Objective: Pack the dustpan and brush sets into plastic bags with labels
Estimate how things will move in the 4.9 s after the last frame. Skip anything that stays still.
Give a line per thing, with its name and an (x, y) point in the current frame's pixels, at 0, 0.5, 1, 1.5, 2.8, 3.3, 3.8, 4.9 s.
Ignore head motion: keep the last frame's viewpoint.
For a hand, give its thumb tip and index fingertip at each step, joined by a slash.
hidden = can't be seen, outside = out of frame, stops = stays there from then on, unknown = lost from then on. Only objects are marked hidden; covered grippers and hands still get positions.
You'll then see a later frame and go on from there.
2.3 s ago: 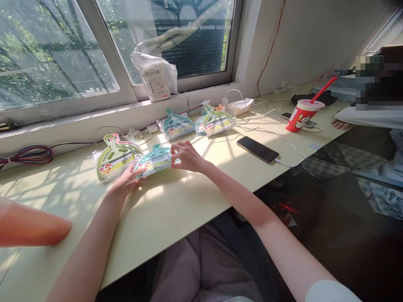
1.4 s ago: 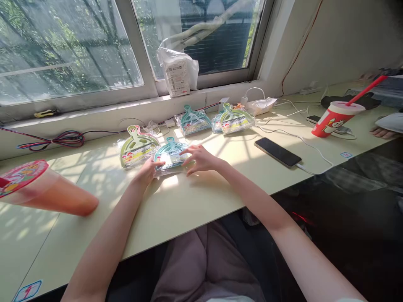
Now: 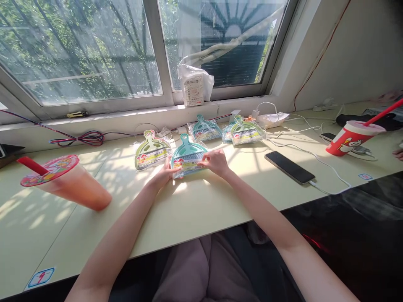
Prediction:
bagged teal dustpan and brush set: (188, 158) (196, 148) (185, 152) (164, 167) (152, 151) (156, 146) (154, 150) (154, 150)
teal dustpan: (205, 129) (205, 129) (205, 129) (205, 129) (205, 129) (205, 129) (205, 129) (204, 150)
teal hand brush: (205, 128) (205, 128) (205, 128) (205, 128) (205, 128) (205, 128) (205, 128) (204, 149)
clear plastic bag: (205, 131) (205, 131) (205, 131) (205, 131) (205, 131) (205, 131) (205, 131) (205, 151)
left hand: (182, 169)/(177, 153) (184, 167)/(179, 148) (174, 157)/(176, 158) (155, 177)/(155, 172) (137, 159)/(129, 156) (157, 157)/(154, 154) (166, 155)/(163, 160) (167, 155)/(164, 160)
right hand: (196, 162)/(203, 163) (203, 156)/(207, 149) (199, 164)/(198, 150) (181, 170)/(182, 157) (166, 156)/(169, 145) (166, 153)/(169, 141) (182, 141)/(183, 134) (197, 156)/(195, 157)

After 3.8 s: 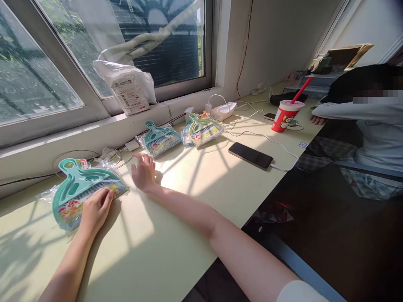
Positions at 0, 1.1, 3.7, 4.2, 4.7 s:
teal dustpan: (161, 139) (163, 171) (147, 167) (141, 175) (142, 185)
teal hand brush: (161, 138) (163, 170) (147, 166) (141, 174) (142, 184)
colorful paper label: (165, 146) hidden (165, 175) (162, 178) (193, 149)
clear plastic bag: (161, 141) (164, 173) (73, 226) stops
left hand: (113, 193)/(112, 200) (114, 193)/(113, 201) (59, 186)/(70, 178) (133, 187)/(133, 185) (128, 190)/(132, 190)
right hand: (133, 165)/(133, 155) (156, 182)/(155, 183) (166, 167)/(167, 161) (163, 171)/(164, 167) (186, 156)/(181, 151)

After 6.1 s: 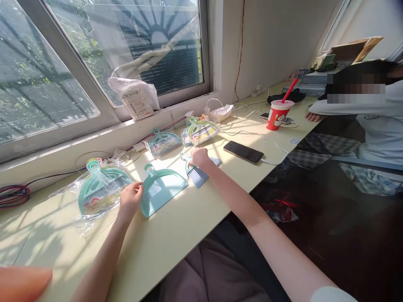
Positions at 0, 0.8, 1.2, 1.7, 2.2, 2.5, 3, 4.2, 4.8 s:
teal dustpan: (162, 189) (161, 192) (170, 192) (169, 193) (165, 182) (157, 176) (153, 173) hidden (149, 170)
teal hand brush: (200, 169) (165, 187) (169, 187) (168, 188) (164, 178) (157, 174) (154, 171) hidden (149, 169)
colorful paper label: hidden (194, 161) (194, 161) (194, 161) (190, 156) (188, 157) hidden (163, 174) (165, 174)
left hand: (143, 186)/(145, 187) (149, 177)/(149, 174) (157, 180)/(158, 177) (160, 183)/(160, 179) (156, 183)/(155, 179) (149, 180)/(148, 177) (148, 181)/(143, 176) unknown
right hand: (192, 162)/(193, 156) (159, 172)/(167, 170) (162, 169)/(164, 167) (164, 173)/(166, 174) (184, 155)/(183, 154) (187, 162)/(185, 160) unknown

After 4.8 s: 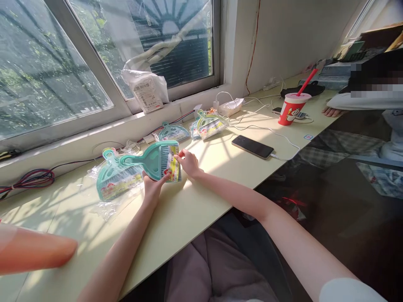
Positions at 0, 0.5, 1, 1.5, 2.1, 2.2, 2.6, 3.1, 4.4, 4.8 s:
teal dustpan: (159, 160) (157, 160) (166, 155) (167, 161) (162, 165) (164, 162) (154, 172) (166, 151) (168, 152) (172, 150)
teal hand brush: (159, 159) (156, 159) (166, 154) (166, 160) (161, 164) (164, 161) (153, 171) (164, 150) (167, 151) (170, 149)
colorful paper label: (174, 164) (171, 163) (177, 157) (176, 161) (169, 164) (171, 162) (158, 173) (172, 157) (173, 159) (176, 156)
clear plastic bag: (113, 190) (113, 190) (118, 179) (118, 182) (122, 179) (124, 177) (131, 174) (159, 150) (165, 151) (170, 150)
left hand: (169, 174)/(155, 167) (166, 173)/(152, 164) (135, 174)/(120, 171) (128, 178)/(132, 169) (120, 173)/(124, 173) (122, 173)/(126, 172) (133, 171)/(135, 171) (119, 168)/(107, 167) (163, 169)/(140, 168) (170, 169)/(176, 169)
right hand: (175, 156)/(178, 159) (166, 161)/(169, 158) (176, 156)/(178, 153) (175, 161)/(177, 156) (170, 164)/(172, 159) (172, 162)/(174, 157) (161, 171)/(164, 165) (171, 157)/(176, 154) (172, 161)/(178, 158) (177, 158)/(182, 156)

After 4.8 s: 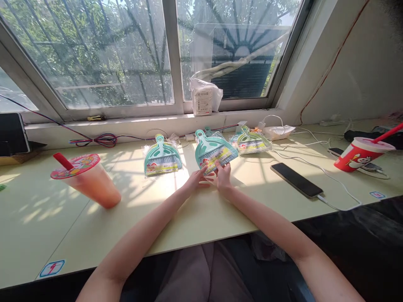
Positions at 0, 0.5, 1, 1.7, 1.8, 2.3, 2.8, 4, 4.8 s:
teal dustpan: (214, 152) (203, 154) (205, 155) (214, 158) (217, 156) (221, 151) (175, 163) (167, 171) (167, 171)
teal hand brush: (213, 150) (203, 152) (205, 154) (214, 157) (217, 154) (221, 149) (175, 161) (168, 169) (168, 169)
colorful paper label: (218, 158) (209, 159) (211, 161) (218, 166) (222, 163) (228, 160) (179, 173) (169, 182) (169, 182)
clear plastic bag: (214, 151) (202, 154) (203, 155) (212, 159) (215, 156) (217, 152) (172, 164) (166, 173) (166, 173)
teal dustpan: (213, 138) (213, 138) (213, 138) (213, 138) (213, 138) (213, 138) (213, 138) (211, 142) (213, 159)
teal hand brush: (213, 137) (213, 137) (213, 137) (213, 137) (213, 137) (213, 137) (213, 137) (211, 141) (212, 157)
colorful paper label: hidden hidden hidden hidden hidden hidden (217, 144) (212, 147) (218, 168)
clear plastic bag: (213, 138) (213, 138) (213, 138) (213, 138) (213, 138) (213, 138) (213, 138) (210, 143) (214, 161)
left hand: (209, 167)/(212, 169) (195, 166)/(193, 162) (191, 166)/(189, 164) (198, 166)/(196, 164) (197, 161)/(194, 157) (195, 164)/(188, 162) (148, 180)/(143, 176) (169, 168)/(171, 168) unknown
right hand: (216, 160)/(220, 160) (209, 156)/(208, 161) (211, 160)/(211, 161) (214, 162)/(218, 152) (215, 160)/(218, 153) (209, 160)/(214, 150) (179, 173)/(180, 162) (206, 152)/(203, 150) (213, 176)/(205, 173)

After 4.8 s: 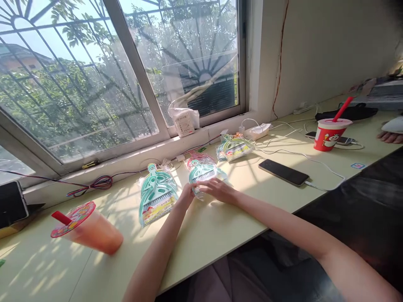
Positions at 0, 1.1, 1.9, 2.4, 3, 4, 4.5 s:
teal dustpan: (205, 174) (202, 176) (204, 184) (210, 174) (205, 178) (207, 196) (212, 198)
teal hand brush: (204, 173) (202, 174) (204, 183) (209, 173) (205, 175) (207, 190) (215, 184)
colorful paper label: (208, 184) (214, 183) (216, 184) (221, 175) (219, 180) (247, 174) (247, 174)
clear plastic bag: (205, 176) (202, 175) (187, 179) (159, 183) (157, 188) stops
right hand: (208, 191)/(200, 191) (212, 175)/(215, 172) (214, 178)/(213, 173) (221, 169)/(221, 168) (218, 173)/(219, 173) (199, 187)/(202, 185) (207, 174)/(214, 176)

